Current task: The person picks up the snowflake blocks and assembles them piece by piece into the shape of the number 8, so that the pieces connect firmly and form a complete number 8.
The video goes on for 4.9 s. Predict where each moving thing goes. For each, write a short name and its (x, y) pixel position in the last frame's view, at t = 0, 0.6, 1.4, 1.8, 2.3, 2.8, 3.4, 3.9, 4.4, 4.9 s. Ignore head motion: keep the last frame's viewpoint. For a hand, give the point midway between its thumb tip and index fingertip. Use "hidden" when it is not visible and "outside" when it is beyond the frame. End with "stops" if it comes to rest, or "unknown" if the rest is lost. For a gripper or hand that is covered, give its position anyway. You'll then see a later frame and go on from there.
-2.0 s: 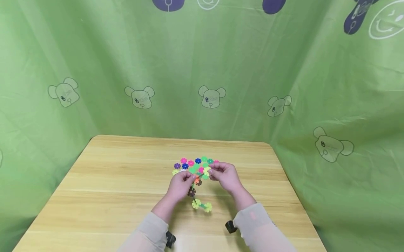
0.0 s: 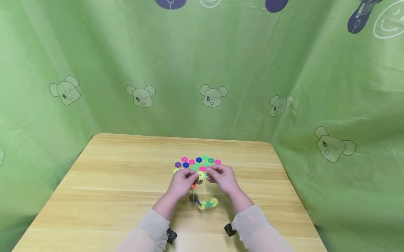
yellow snowflake block: (201, 175) (198, 175) (198, 175) (199, 175) (198, 175) (198, 174) (197, 176) (199, 180) (193, 180) (193, 180)
light green snowflake block: hidden hidden (213, 185) (216, 187) (211, 175) (206, 172) (202, 174) (200, 174) hidden hidden
right hand: (217, 169) (217, 177) (222, 184) (224, 186) (222, 173) (217, 171) (214, 174) (213, 174) (217, 181) (218, 187)

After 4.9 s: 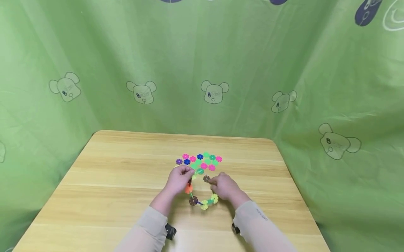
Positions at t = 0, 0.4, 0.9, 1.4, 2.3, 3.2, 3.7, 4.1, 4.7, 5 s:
brown snowflake block: (207, 178) (215, 184) (216, 184) (207, 167) (206, 172) (201, 174) (196, 171) stops
pink snowflake block: (212, 167) (212, 167) (212, 167) (212, 167) (212, 167) (212, 167) (212, 167) (214, 173) (219, 182) (220, 179)
right hand: (220, 184) (224, 184) (226, 184) (218, 165) (216, 169) (213, 171) (226, 174) (224, 175) (229, 181) (229, 178)

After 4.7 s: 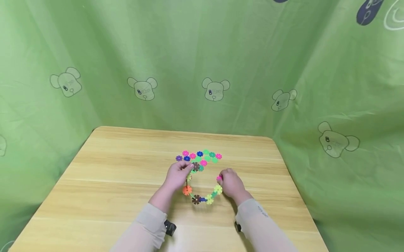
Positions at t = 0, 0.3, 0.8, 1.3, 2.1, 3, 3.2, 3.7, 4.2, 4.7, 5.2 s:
brown snowflake block: (196, 167) (196, 166) (196, 166) (197, 167) (201, 169) (187, 165) (187, 165) (187, 165) (189, 166) (192, 168) (193, 170)
pink snowflake block: (219, 179) (220, 176) (205, 163) (203, 166) (204, 167) hidden hidden hidden hidden (195, 164) (197, 166)
teal snowflake block: (201, 169) (201, 169) (201, 169) (201, 169) (201, 169) (201, 169) (205, 176) (211, 180) (219, 170) (207, 161) (205, 163)
left hand: (203, 166) (203, 166) (203, 165) (204, 166) (209, 166) (196, 159) (196, 159) (197, 160) (199, 161) (202, 162) (204, 164)
right hand: (228, 178) (229, 175) (217, 163) (213, 166) (215, 166) (212, 173) (214, 175) (219, 182) (229, 171) (219, 159) (217, 161)

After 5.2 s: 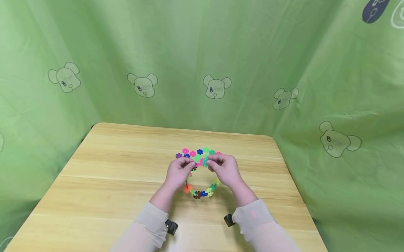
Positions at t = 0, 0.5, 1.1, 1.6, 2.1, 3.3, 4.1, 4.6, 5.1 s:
brown snowflake block: (194, 169) (194, 171) (189, 172) (185, 172) (185, 172) (188, 174) (187, 175) (188, 177) (182, 173)
teal snowflake block: (206, 162) (206, 165) (202, 166) (191, 160) (192, 161) (195, 163) (194, 164) (195, 166) (187, 160)
pink snowflake block: (202, 161) (202, 161) (202, 161) (202, 161) (204, 168) (209, 157) (202, 162) (200, 165) hidden
left hand: (205, 163) (206, 164) (210, 165) (199, 161) (199, 162) (202, 163) (202, 163) (202, 165) (196, 161)
right hand: (217, 159) (217, 162) (213, 163) (224, 167) (213, 169) (221, 155) (213, 162) (211, 164) (225, 161)

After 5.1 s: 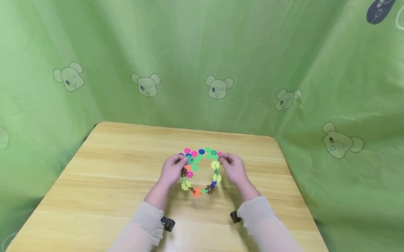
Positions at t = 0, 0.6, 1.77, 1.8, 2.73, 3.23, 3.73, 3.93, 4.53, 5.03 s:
yellow snowflake block: (186, 185) (189, 184) (188, 185) (188, 185) (188, 187) (190, 190) (190, 198) (193, 193) stops
light green snowflake block: (184, 178) (187, 178) (187, 180) (187, 179) hidden hidden (187, 192) (189, 189) stops
brown snowflake block: (184, 172) (185, 172) (187, 174) (187, 174) (190, 176) (190, 181) (184, 186) (186, 183) stops
teal snowflake block: (189, 160) (189, 159) (193, 163) (194, 163) (196, 167) (196, 172) (188, 175) (188, 172) stops
pink snowflake block: (190, 174) (194, 179) (228, 155) (226, 155) (207, 163) (204, 166) (197, 164) (194, 159) stops
light green snowflake block: (195, 168) (195, 168) (195, 168) (195, 168) (195, 168) (195, 168) (195, 168) (195, 168) (205, 182) (209, 171)
left hand: (198, 160) (196, 159) (201, 161) (201, 162) (206, 165) (209, 165) (204, 163) (201, 159) stops
right hand: (227, 161) (204, 180) (238, 155) (236, 154) (220, 161) (218, 163) (232, 158) (221, 173) (212, 181) (224, 184)

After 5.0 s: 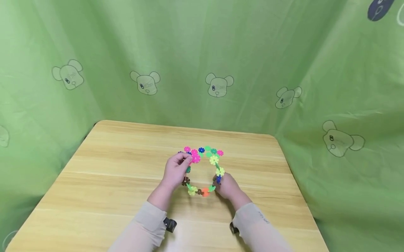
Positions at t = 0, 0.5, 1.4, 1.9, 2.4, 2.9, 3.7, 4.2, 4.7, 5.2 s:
yellow snowflake block: (192, 191) (193, 192) (192, 194) (193, 196) (194, 197) (194, 200) (191, 190) (191, 190) (193, 190) (196, 192)
pink snowflake block: (196, 158) (197, 158) (199, 161) (199, 161) (200, 162) (201, 165) (196, 161) (197, 162) (198, 164) (199, 165)
light green snowflake block: (209, 169) (214, 155) (208, 160) (207, 161) (207, 163) (207, 166) (203, 163) (204, 164) stops
left hand: (202, 158) (204, 158) (206, 160) (206, 160) (207, 162) (208, 164) (204, 161) (205, 161) (208, 161) (209, 162)
right hand: (224, 182) (228, 156) (219, 161) (219, 161) (218, 162) (217, 165) (224, 164) stops

